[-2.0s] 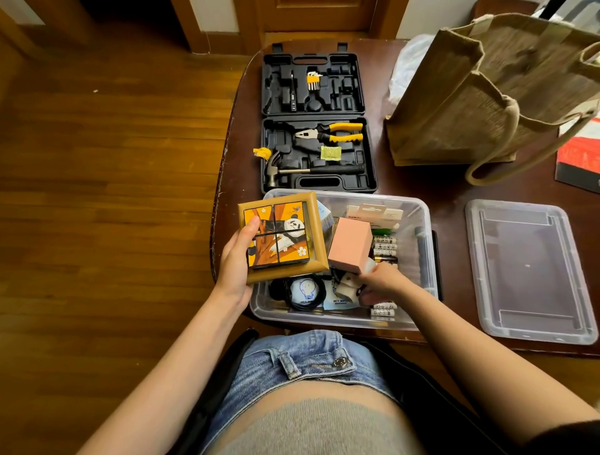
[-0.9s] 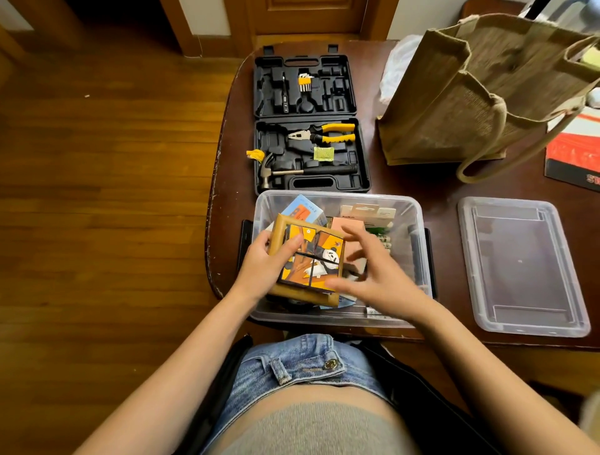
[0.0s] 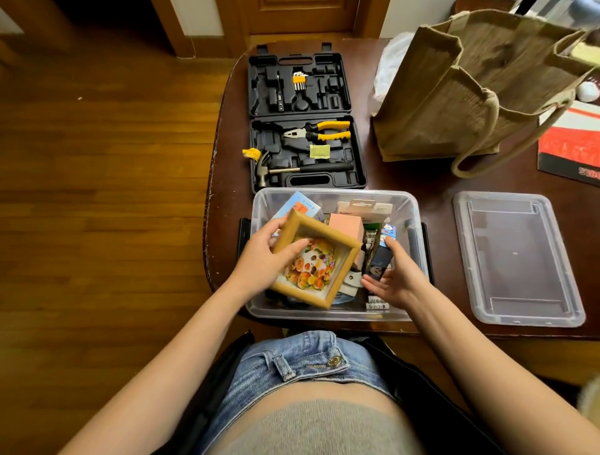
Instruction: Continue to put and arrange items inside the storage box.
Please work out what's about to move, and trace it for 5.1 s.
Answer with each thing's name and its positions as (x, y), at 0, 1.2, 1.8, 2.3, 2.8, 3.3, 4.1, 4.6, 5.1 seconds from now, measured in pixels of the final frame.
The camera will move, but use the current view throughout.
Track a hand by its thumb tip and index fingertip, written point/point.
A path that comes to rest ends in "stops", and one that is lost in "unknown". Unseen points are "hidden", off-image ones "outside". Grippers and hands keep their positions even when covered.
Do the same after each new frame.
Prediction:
wooden picture frame: (313, 259) (324, 279) (355, 305) (345, 305) (349, 305) (345, 306) (342, 306) (346, 301) (346, 301)
panda puzzle cube: (381, 253) (394, 244) stops
left hand: (306, 240)/(303, 227) (306, 282)/(322, 261) (353, 308)/(359, 295) (288, 295)/(304, 299) (285, 277)/(287, 278) (287, 282)/(292, 284) (296, 250)/(295, 243) (322, 279)/(321, 279) (338, 287)/(335, 291)
right hand: (380, 237)/(377, 260) (350, 253)/(340, 266) (352, 252)/(351, 268) (338, 280)/(341, 289) (329, 300)/(332, 297) (322, 296)/(323, 298) (320, 296)/(319, 296) (361, 256)/(358, 263) (381, 255)/(379, 227)

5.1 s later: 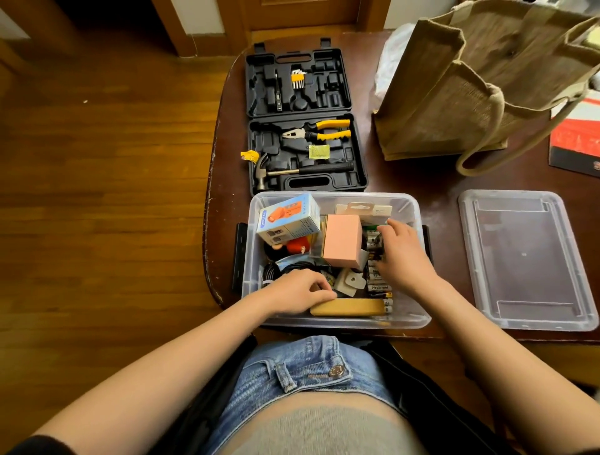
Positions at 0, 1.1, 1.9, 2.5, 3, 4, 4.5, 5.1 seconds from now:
pink rose box with clear lid: (340, 240) (372, 238) (353, 233) (249, 215) (241, 225) (245, 216) (246, 219) (239, 220)
blue flashlight carton: (289, 219) (306, 223) (336, 273) stops
coiled black cable: (302, 271) (302, 271) (302, 271) (302, 271) (290, 292) (358, 250) stops
blue wet wipes pack: (294, 263) (294, 263) (294, 263) (294, 263) (294, 263) (294, 263) (295, 283) (313, 256)
small bundled black cord: (270, 275) (270, 275) (270, 275) (270, 275) (267, 294) (340, 232) hidden hidden
left hand: (337, 293)/(334, 296) (309, 241)/(295, 209) (330, 274)/(324, 218) (216, 212)/(247, 207) (211, 228)/(228, 216) (218, 220)/(242, 212) (218, 220)/(238, 211) (211, 223)/(237, 214)
right hand: (381, 259)/(379, 230) (369, 264)/(393, 215) (367, 258)/(371, 215) (292, 262)/(294, 245) (281, 281)/(255, 271) (356, 241)/(366, 227) (304, 274)/(275, 256) (325, 248)/(327, 242)

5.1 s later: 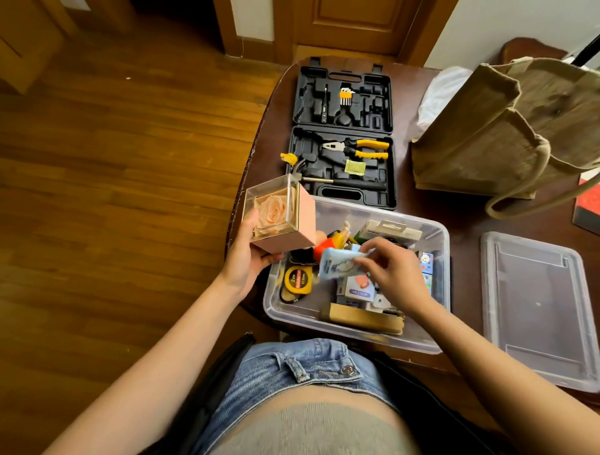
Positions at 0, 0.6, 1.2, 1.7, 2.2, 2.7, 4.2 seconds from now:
pink rose box with clear lid: (279, 215) (282, 218) (275, 222) (303, 234) (329, 287) (318, 288) (311, 292)
blue wet wipes pack: (343, 264) (365, 254) stops
yellow tape measure: (298, 280) (289, 284) (292, 287) (369, 254) (406, 245) (404, 249) (409, 274)
left hand: (258, 212)/(281, 209) (264, 214)/(281, 209) (261, 226)/(260, 209) (297, 234)/(286, 208) (331, 265)/(323, 237) (313, 269)/(310, 234) (313, 308)/(317, 267)
right hand: (357, 258)/(359, 253) (297, 286)/(290, 267) (300, 278)/(294, 259) (360, 270)/(362, 249) (400, 250)/(398, 245) (396, 256)/(392, 236) (417, 287)/(419, 238)

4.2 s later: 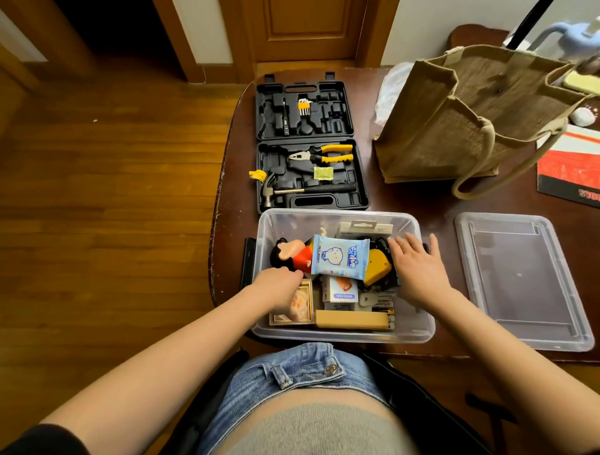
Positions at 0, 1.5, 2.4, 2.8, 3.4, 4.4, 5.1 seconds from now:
panda puzzle cube: hidden (317, 268) (292, 290) (292, 305) stops
pink rose box with clear lid: (293, 303) (291, 316) (291, 316) hidden hidden hidden hidden
blue wet wipes pack: (340, 257) (340, 257) (340, 257) (340, 257) (340, 257) (335, 259) (401, 239)
doll figurine in red shirt: (296, 254) (296, 254) (296, 254) (296, 254) (296, 254) (307, 250) (330, 244)
left hand: (300, 318)/(298, 277) (301, 265)/(291, 261) (284, 293)/(278, 275) (280, 279)/(292, 258) (285, 291)/(300, 276) (300, 264)/(307, 242) (334, 265)/(327, 237)
right hand: (398, 279)/(391, 232) (331, 249)/(328, 236) (286, 279)/(275, 263) (304, 266)/(297, 270) (311, 279)/(303, 280) (338, 280)/(350, 244) (406, 246)/(407, 248)

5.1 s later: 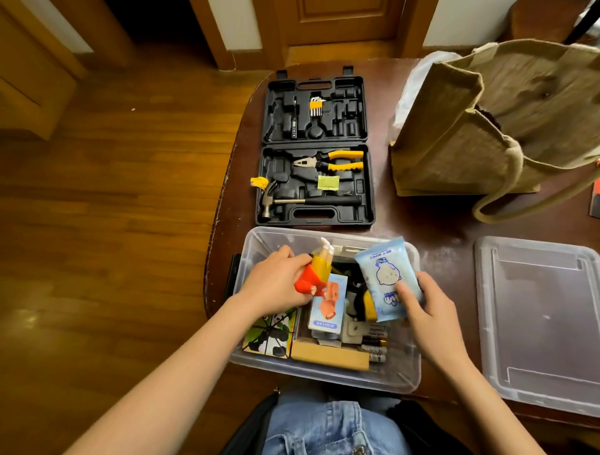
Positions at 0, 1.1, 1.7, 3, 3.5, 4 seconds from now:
blue wet wipes pack: (389, 279) (337, 297) (266, 258) (230, 247) (247, 251) (238, 252)
doll figurine in red shirt: (312, 273) (368, 326) stops
left hand: (316, 294)/(314, 262) (324, 292)/(318, 276) (265, 263)/(259, 249) (236, 247)/(234, 242) (250, 256)/(247, 251) (245, 263)/(238, 239)
right hand: (396, 284)/(396, 288) (355, 278)/(345, 286) (345, 275)/(341, 272) (284, 278)/(286, 254) (345, 291)/(348, 280) (290, 276)/(286, 260)

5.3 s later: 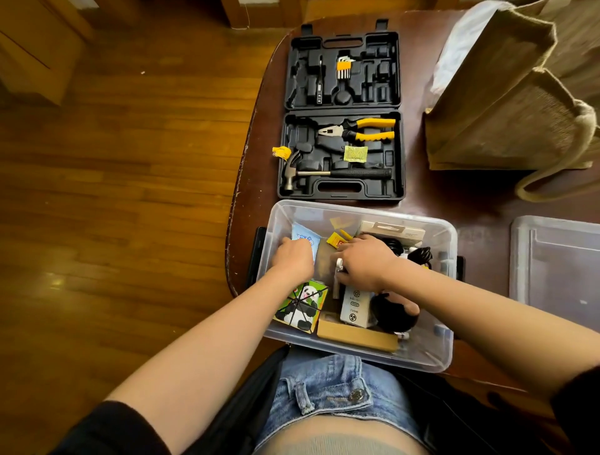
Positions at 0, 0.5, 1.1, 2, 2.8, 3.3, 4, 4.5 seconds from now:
blue flashlight carton: (357, 306) (357, 306) (355, 292) (347, 292) (347, 292) (347, 292) (348, 290) (354, 268)
white flashlight with strap: (341, 265) (348, 261) (361, 254) (409, 264) stops
left hand: (300, 262)/(299, 250) (317, 268)/(312, 267) (329, 270)/(324, 273) (297, 216)/(292, 217) (275, 240)/(270, 229) (277, 240)/(272, 232) (340, 256)/(339, 244) (372, 255)/(357, 242)
right hand: (331, 268)/(334, 262) (358, 259)/(337, 242) (371, 257)/(353, 246) (403, 264)/(402, 262) (322, 250)/(322, 253) (321, 262)/(323, 265) (364, 266)/(356, 261) (398, 283)/(381, 285)

